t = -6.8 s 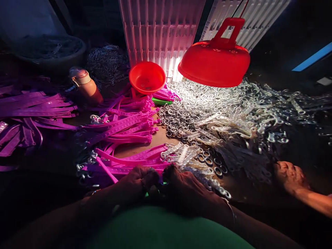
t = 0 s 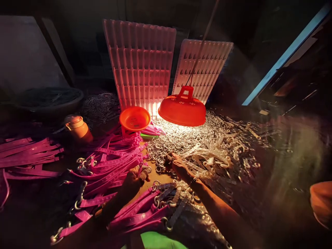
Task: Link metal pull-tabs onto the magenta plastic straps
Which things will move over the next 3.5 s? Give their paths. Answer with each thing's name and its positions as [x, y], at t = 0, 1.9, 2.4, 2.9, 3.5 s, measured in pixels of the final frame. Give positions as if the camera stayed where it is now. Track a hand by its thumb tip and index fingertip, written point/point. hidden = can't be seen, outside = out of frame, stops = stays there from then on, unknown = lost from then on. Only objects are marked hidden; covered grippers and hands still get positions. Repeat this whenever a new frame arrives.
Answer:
magenta plastic strap: [141, 171] hidden [142, 166] [142, 172] [151, 218]
small metal ring: hidden [156, 149] [150, 160] [147, 165] hidden
right hand: [166, 159]/[167, 160] [157, 150]/[158, 149] [150, 162]/[152, 165] [147, 164]/[150, 166] [161, 231]/[155, 218]

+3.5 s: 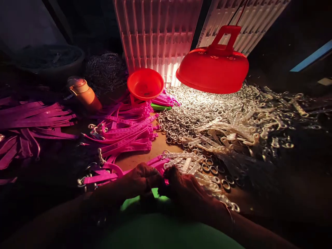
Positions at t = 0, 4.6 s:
left hand: [166, 176]/[162, 192] [157, 137]/[157, 140]
right hand: [170, 191]/[166, 182] [175, 129]/[173, 131]

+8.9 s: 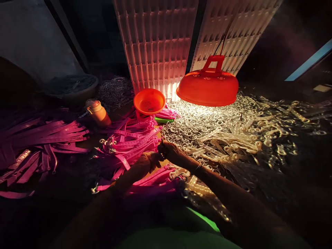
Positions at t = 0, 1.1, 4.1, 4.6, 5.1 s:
magenta plastic strap: [155, 156] [162, 191] hidden hidden hidden
right hand: [159, 150]/[162, 154] [173, 210]/[170, 206] [179, 119]/[181, 121] unknown

